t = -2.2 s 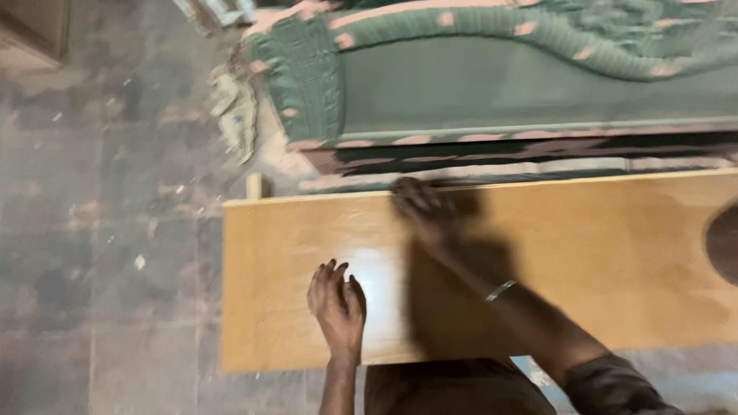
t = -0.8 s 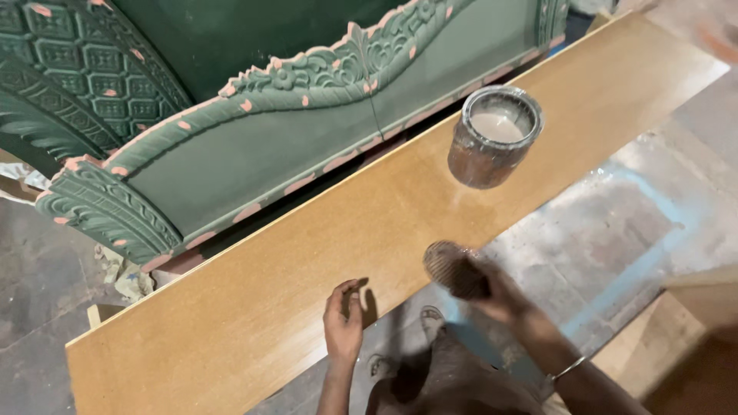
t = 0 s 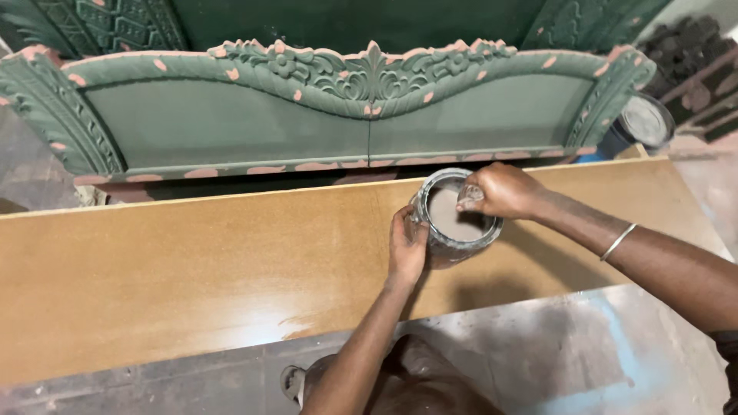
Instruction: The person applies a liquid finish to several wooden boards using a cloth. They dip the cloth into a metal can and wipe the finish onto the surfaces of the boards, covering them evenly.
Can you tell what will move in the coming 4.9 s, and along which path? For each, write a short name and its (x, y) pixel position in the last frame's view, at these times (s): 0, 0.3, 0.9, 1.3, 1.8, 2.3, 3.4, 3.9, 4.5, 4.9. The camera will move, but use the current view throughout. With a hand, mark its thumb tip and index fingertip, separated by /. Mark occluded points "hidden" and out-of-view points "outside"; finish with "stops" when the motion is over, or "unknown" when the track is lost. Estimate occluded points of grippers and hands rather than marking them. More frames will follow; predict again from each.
finish-soaked brown cloth: (470, 197) (461, 200) (400, 231) (215, 374) outside outside outside outside outside outside
metal can of finish: (454, 219) (458, 217) (414, 232) (264, 328) outside outside outside outside outside outside
left hand: (426, 221)/(414, 206) (439, 213)/(414, 196) (385, 257)/(358, 225) (215, 399)/(168, 372) outside outside outside outside outside outside
right hand: (463, 209)/(471, 197) (456, 204)/(467, 196) (411, 244)/(403, 231) (231, 375)/(211, 380) outside outside outside outside outside outside

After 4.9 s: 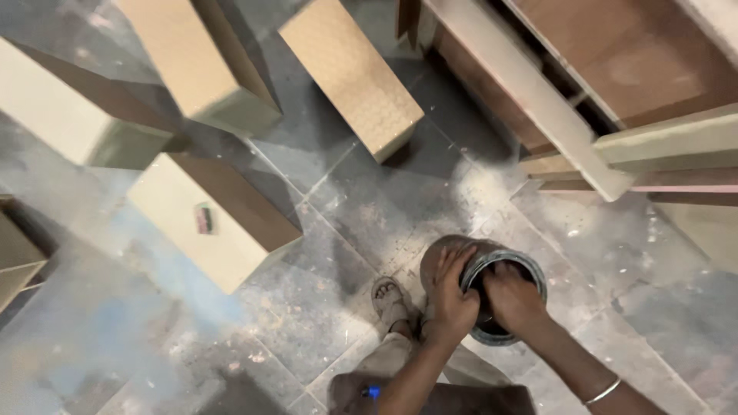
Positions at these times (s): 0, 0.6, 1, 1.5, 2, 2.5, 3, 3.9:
finish-soaked brown cloth: (487, 280) (481, 195) (492, 197) (490, 193) (494, 200) (487, 192) (474, 186) (472, 233)
metal can of finish: (487, 290) (479, 199) stops
wooden drawer with woven-pattern front: (353, 81) (353, 81) (353, 81) (353, 81) (345, 79) (323, 103) (372, 125) (406, 154)
left hand: (465, 293)/(474, 248) (465, 197)/(471, 175) (472, 187)/(462, 166) (428, 125)/(384, 151) (407, 112)/(377, 158) (357, 149)/(327, 181) (366, 186)/(338, 183) (352, 201)/(341, 188)
right hand: (491, 294)/(488, 282) (482, 202)/(480, 196) (495, 191)/(488, 184) (492, 189)/(488, 181) (489, 193)/(486, 185) (484, 194)/(485, 185) (474, 192)/(469, 180) (480, 231)/(475, 215)

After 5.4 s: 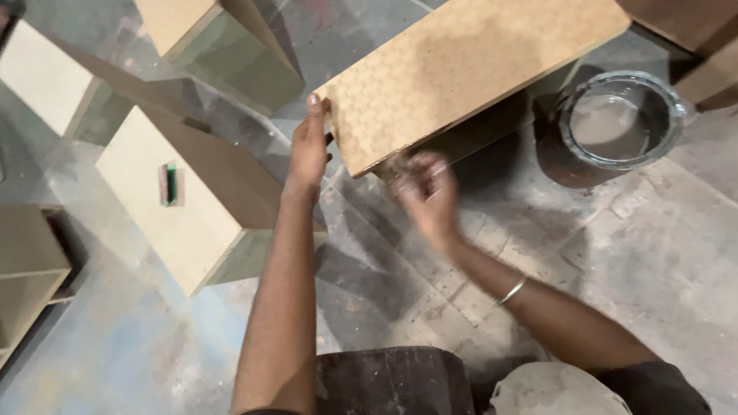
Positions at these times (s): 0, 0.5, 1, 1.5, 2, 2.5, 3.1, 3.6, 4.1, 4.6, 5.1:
finish-soaked brown cloth: (404, 175) (428, 163) (557, 94) (612, 70) (644, 80) (609, 136) (662, 23) (577, 10) outside outside outside
wooden drawer with woven-pattern front: (467, 78) (457, 77) (454, 76) (450, 75) (451, 75) (448, 72) (447, 68) (443, 69) (438, 73) (431, 79) (436, 91)
left hand: (311, 99)/(327, 105) (359, 92)/(336, 92) (455, 63)/(426, 48) (455, 65)/(426, 50) (450, 65)/(427, 53) (448, 64)/(426, 51) (450, 66)/(424, 51) (445, 68)/(424, 50) (441, 66)/(423, 49) (390, 87)/(386, 72) (284, 108)/(321, 102)
right hand: (409, 176)/(419, 159) (429, 160)/(444, 141) (542, 88)/(565, 74) (595, 58)/(619, 51) (651, 65)/(643, 57) (610, 137)/(610, 127) (692, 15)/(660, 2) (616, 24)/(556, 7) (603, 3)/outside outside outside

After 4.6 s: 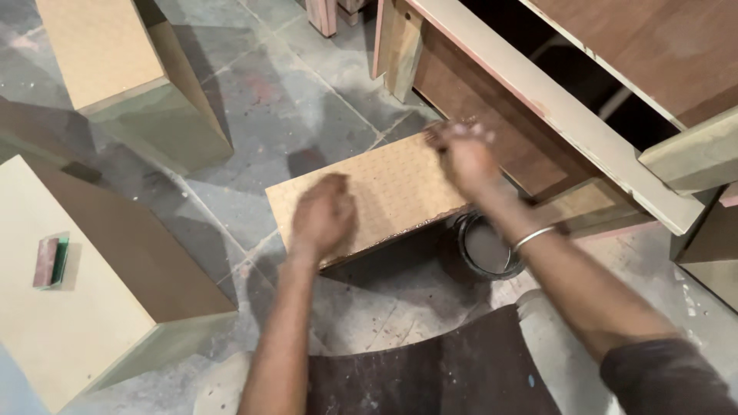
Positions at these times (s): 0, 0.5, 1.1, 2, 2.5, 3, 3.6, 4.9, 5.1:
finish-soaked brown cloth: (447, 136) (451, 140) (359, 170) (282, 200) (401, 220) (441, 213) (490, 239) (451, 167) (367, 205)
wooden drawer with woven-pattern front: (375, 196) (374, 205) (386, 198) (385, 195) (384, 195) (389, 198) (385, 196) (374, 204) (381, 202)
left hand: (342, 198)/(338, 183) (237, 200)/(271, 195) (231, 202)/(266, 195) (234, 197)/(270, 186) (254, 186)/(282, 184) (277, 189)/(270, 184) (288, 199)/(263, 188) (272, 188)/(267, 185) (265, 184)/(274, 187)
right hand: (446, 156)/(425, 133) (450, 157)/(436, 139) (355, 187)/(336, 174) (296, 222)/(266, 205) (409, 245)/(384, 223) (476, 229)/(429, 218) (494, 244)/(491, 235) (457, 177)/(455, 154) (374, 220)/(360, 202)

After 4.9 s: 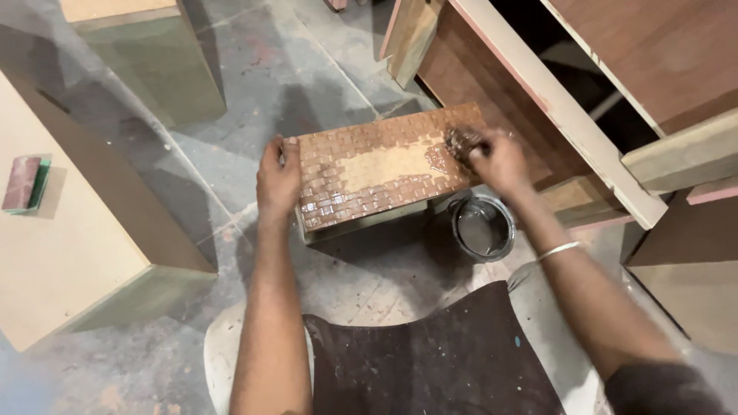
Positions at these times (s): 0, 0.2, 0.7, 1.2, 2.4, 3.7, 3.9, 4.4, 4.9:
finish-soaked brown cloth: (464, 144) (382, 169) (453, 138) (438, 139) (324, 182) (459, 181) (438, 195) (422, 185) (344, 200)
wooden drawer with woven-pattern front: (386, 171) (393, 170) (387, 168) (391, 168) (394, 164) stops
left hand: (289, 139)/(278, 138) (282, 134)/(286, 142) (277, 132)/(283, 141) (268, 132)/(285, 140) (252, 146)/(284, 141) (278, 132)/(284, 142) (293, 130)/(287, 142) (296, 135)/(283, 138) (289, 130)/(286, 138)
right hand: (468, 154)/(468, 132) (386, 185)/(374, 166) (448, 157)/(438, 135) (435, 156)/(422, 130) (339, 202)/(311, 188) (457, 209)/(443, 175) (437, 222)/(422, 192) (423, 174)/(426, 159) (363, 220)/(349, 194)

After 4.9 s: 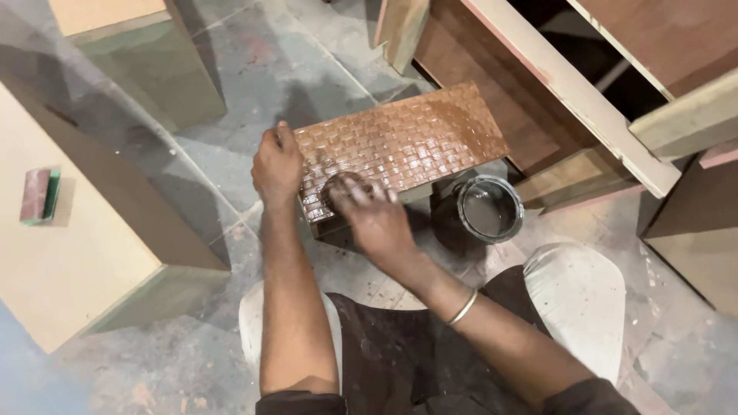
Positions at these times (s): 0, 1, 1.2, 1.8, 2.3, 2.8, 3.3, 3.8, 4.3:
finish-soaked brown cloth: (344, 190) (466, 98) (351, 140) (356, 126) (341, 206) (329, 151) (473, 102) (365, 189) (480, 94)
wooden drawer with woven-pattern front: (398, 152) (383, 155) (398, 151) (399, 151) (397, 149) (400, 155) (382, 164) (389, 156) (387, 164)
left hand: (284, 125)/(283, 134) (277, 129)/(280, 135) (273, 129)/(277, 133) (242, 138)/(254, 136) (249, 134)/(273, 140) (263, 129)/(277, 141) (269, 130)/(274, 140) (258, 125)/(278, 139) (262, 141)/(279, 139)
right hand: (364, 209)/(348, 184) (461, 122)/(460, 102) (351, 151)/(346, 137) (360, 146)/(347, 130) (371, 230)/(336, 213) (341, 166)/(324, 141) (477, 121)/(470, 92) (389, 210)/(362, 185) (489, 109)/(480, 94)

